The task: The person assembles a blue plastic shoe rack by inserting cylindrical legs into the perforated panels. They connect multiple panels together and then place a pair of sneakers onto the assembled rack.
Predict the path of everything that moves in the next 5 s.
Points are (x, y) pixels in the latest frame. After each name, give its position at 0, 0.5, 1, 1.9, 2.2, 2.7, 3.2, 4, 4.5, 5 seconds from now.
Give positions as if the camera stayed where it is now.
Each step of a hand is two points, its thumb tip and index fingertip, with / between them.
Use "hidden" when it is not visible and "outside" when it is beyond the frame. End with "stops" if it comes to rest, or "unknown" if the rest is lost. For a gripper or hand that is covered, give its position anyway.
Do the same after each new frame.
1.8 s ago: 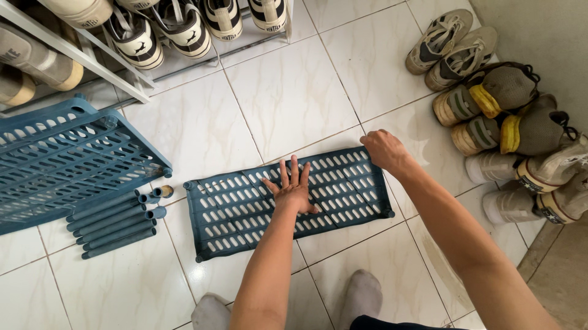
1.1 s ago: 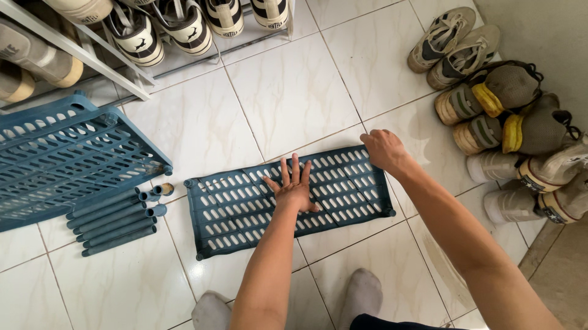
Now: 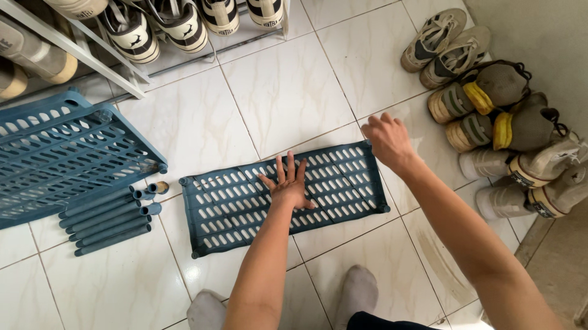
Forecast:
blue perforated plastic panel: (285, 198) (285, 198) (285, 198) (282, 199) (281, 200) (281, 198) (281, 199) (269, 202) (186, 195) outside
short blue plastic leg: hidden (345, 140) (227, 157) (161, 204) (161, 205) (153, 210) stops
left hand: (315, 210)/(303, 161) (322, 173)/(305, 144) (230, 162)/(222, 159) (161, 216)/(152, 208) (157, 214)/(151, 209) (180, 208)/(179, 198) (203, 207)/(203, 199) (240, 191)/(231, 180) (150, 194)/(148, 185) outside
right hand: (372, 136)/(364, 129) (338, 149)/(337, 132) (229, 171)/(212, 144) (198, 236)/(183, 204) (200, 237)/(186, 207) (239, 183)/(228, 167) (272, 172)/(262, 164) (261, 178)/(245, 174) (217, 174)/(209, 154) (147, 144)/(143, 135)

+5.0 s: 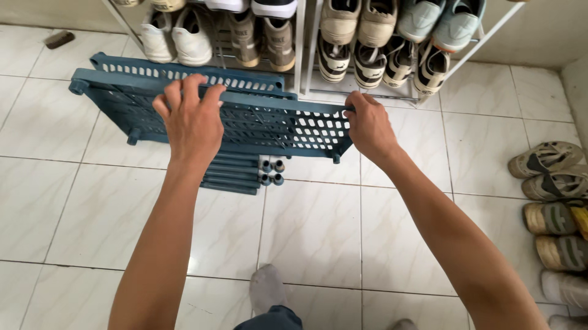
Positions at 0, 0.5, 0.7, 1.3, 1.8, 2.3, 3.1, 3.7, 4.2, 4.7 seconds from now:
blue perforated plastic panel: (225, 117) (178, 113) (178, 114) (181, 112) (180, 111) (184, 115) stops
left hand: (218, 102)/(221, 91) (150, 98)/(152, 83) (152, 100)/(153, 86) (164, 94)/(163, 82) (174, 98)/(164, 78) (205, 105)/(195, 83) (399, 98)/(402, 91) (458, 37)/outside (441, 9)/outside (436, 6)/outside
right hand: (348, 114)/(349, 108) (269, 95)/(266, 91) (263, 97)/(258, 91) (258, 98)/(258, 92) (257, 100)/(258, 88) (263, 102)/(261, 81) (426, 95)/(427, 65) (483, 56)/(522, 1) (446, 10)/outside (449, 11)/outside

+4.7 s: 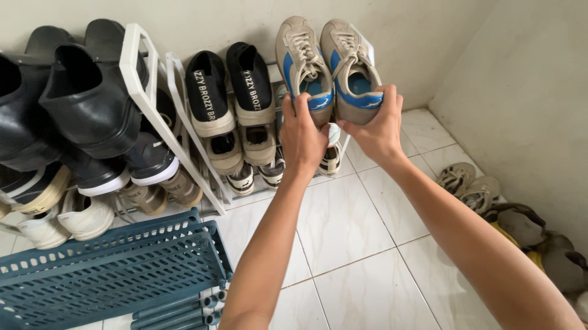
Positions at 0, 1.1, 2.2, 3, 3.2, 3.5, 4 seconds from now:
grey sneaker with blue heel: (304, 69) (526, 152) (497, 148) (472, 166) stops
grey sneaker with blue heel: (351, 71) (544, 188) (525, 163) (501, 182) stops
left hand: (328, 124)/(307, 94) (491, 199)/(496, 168) (475, 175)/(485, 147) (480, 169)/(482, 155) (456, 162)/(458, 151) (390, 150)/(391, 132) (316, 146)/(308, 114)
right hand: (341, 124)/(375, 93) (500, 214)/(530, 206) (494, 185)/(520, 182) (483, 185)/(496, 161) (457, 175)/(466, 150) (398, 163)/(400, 133) (343, 156)/(350, 117)

